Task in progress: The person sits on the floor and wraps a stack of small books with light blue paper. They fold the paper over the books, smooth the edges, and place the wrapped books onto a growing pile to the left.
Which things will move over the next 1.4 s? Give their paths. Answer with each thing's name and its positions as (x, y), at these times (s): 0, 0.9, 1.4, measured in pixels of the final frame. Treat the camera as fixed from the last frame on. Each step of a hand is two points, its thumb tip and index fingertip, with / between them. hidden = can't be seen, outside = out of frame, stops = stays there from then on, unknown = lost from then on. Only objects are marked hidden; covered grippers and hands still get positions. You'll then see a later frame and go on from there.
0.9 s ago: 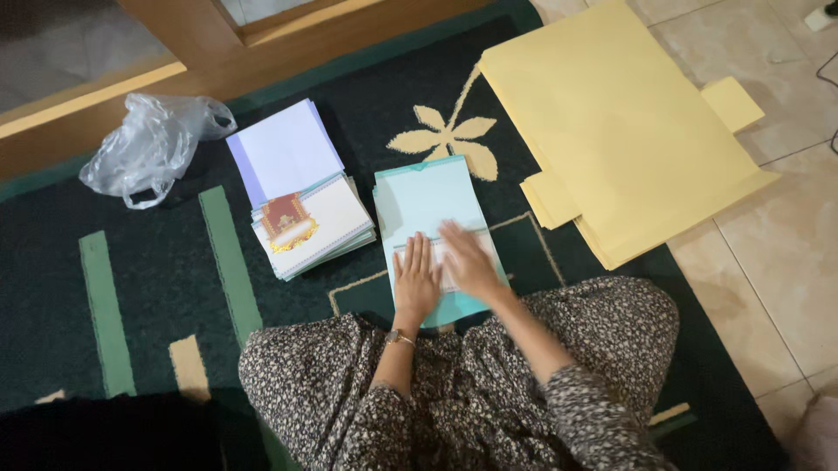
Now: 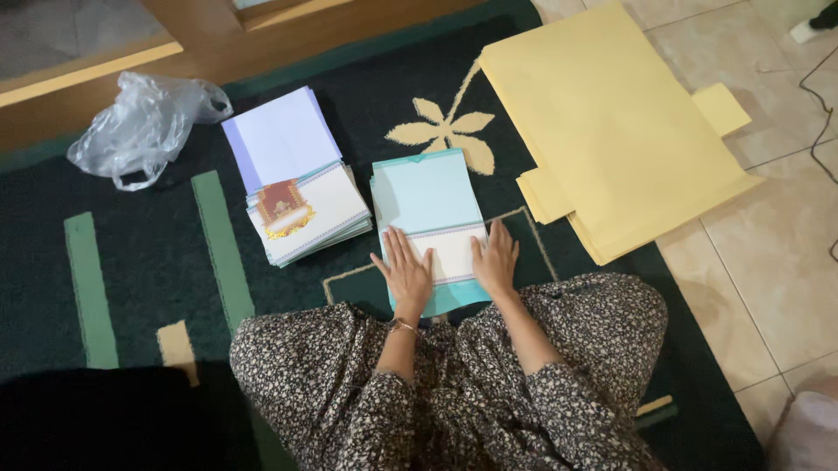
left hand: (431, 250)/(399, 229) (434, 258)/(412, 230) (451, 288)/(457, 276)
right hand: (472, 239)/(494, 218) (468, 275)/(494, 246) (494, 251)/(503, 251)

